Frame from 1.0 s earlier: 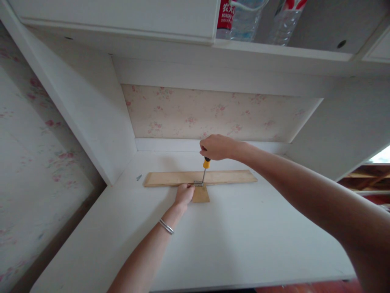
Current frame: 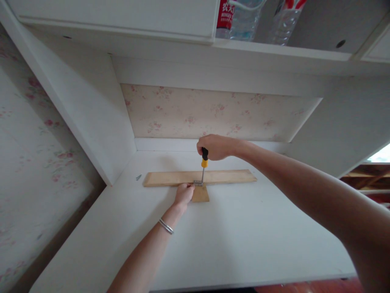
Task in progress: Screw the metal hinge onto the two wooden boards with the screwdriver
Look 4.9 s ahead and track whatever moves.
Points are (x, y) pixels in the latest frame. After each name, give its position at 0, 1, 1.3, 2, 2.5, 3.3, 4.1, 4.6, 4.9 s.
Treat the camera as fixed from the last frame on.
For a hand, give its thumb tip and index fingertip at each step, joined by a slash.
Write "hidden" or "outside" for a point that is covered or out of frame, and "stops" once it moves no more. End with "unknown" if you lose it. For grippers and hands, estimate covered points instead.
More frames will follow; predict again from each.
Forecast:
yellow and black screwdriver: (204, 164) (243, 179) (247, 185) (247, 188) (240, 189) (208, 164) (204, 162) (201, 164) (198, 164)
left hand: (195, 186)/(196, 192) (196, 183)/(195, 184) (201, 185)/(206, 186) (206, 177)/(201, 180) (158, 168)/(154, 169) (144, 174)/(144, 175) (189, 187)/(191, 189) (194, 185)/(195, 186) (195, 184)/(196, 188)
right hand: (210, 154)/(203, 156) (256, 188)/(258, 180) (261, 194)/(263, 187) (261, 196)/(263, 189) (256, 189)/(255, 186) (214, 154)/(217, 148) (206, 152)/(207, 145) (201, 153)/(201, 146) (197, 155)/(197, 148)

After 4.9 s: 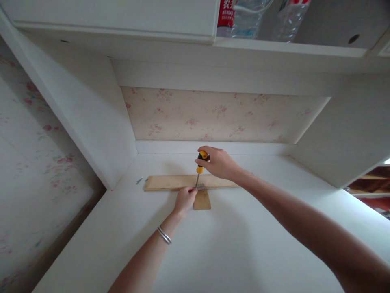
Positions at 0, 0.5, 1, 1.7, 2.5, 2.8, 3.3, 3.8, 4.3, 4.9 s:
right hand: (197, 159)/(198, 152) (190, 162)/(198, 160) (192, 151)/(200, 151) (196, 160)/(202, 156) (193, 158)/(204, 155) (194, 163)/(195, 156) (190, 155)/(204, 155) (195, 160)/(197, 155) (194, 163)/(197, 157) (195, 161)/(193, 153)

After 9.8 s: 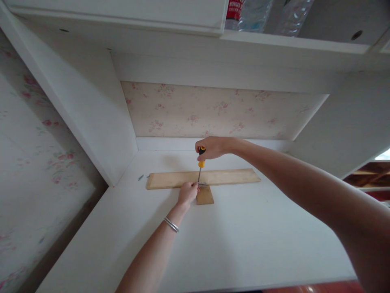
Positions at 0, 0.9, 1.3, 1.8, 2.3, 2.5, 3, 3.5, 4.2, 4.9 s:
yellow and black screwdriver: (201, 164) (201, 163) (200, 163) (201, 162) (216, 158) (234, 167) (247, 186) (243, 190) (241, 192) (241, 192)
left hand: (198, 183)/(200, 191) (197, 184)/(200, 192) (198, 184)/(199, 192) (197, 184)/(199, 193) (196, 183)/(195, 189) (199, 184)/(201, 183) (199, 181)/(199, 186) (201, 181)/(197, 184) (202, 176)/(198, 179) (203, 179)/(198, 180)
right hand: (200, 158)/(200, 155) (202, 158)/(196, 154) (202, 159)/(196, 156) (206, 154)/(198, 156) (229, 155)/(223, 153) (246, 169)/(246, 166) (262, 193)/(264, 190) (257, 196)/(258, 195) (255, 197)/(256, 196) (254, 198)/(255, 198)

